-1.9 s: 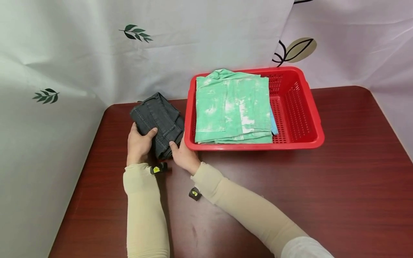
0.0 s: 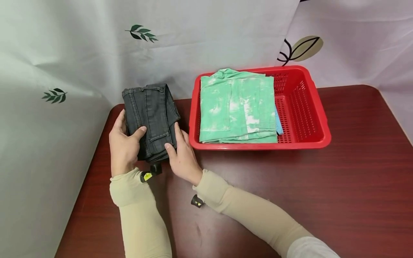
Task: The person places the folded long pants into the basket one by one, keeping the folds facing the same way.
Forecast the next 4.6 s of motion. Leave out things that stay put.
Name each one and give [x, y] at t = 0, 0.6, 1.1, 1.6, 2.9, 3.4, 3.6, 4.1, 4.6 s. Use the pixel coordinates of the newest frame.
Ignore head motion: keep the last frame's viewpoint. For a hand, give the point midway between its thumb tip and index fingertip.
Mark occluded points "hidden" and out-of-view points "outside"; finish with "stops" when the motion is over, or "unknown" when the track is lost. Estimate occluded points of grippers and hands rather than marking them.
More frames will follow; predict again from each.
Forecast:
folded dark gray jeans: [152, 121] [149, 117] [149, 112] [157, 108] [178, 102] [188, 99] [192, 98] [201, 95] hidden
left hand: [128, 117] [126, 113] [126, 110] [132, 109] [154, 109] [164, 107] [169, 106] [174, 104] unknown
right hand: [166, 133] [164, 131] [167, 126] [175, 120] [197, 105] [207, 102] [211, 100] [219, 99] unknown

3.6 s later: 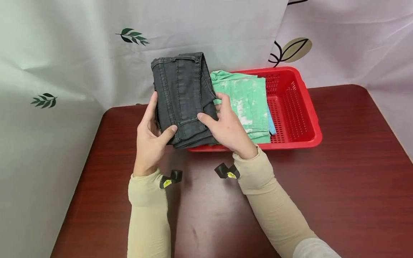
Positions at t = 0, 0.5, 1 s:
folded dark gray jeans: [185, 100] [193, 97] hidden

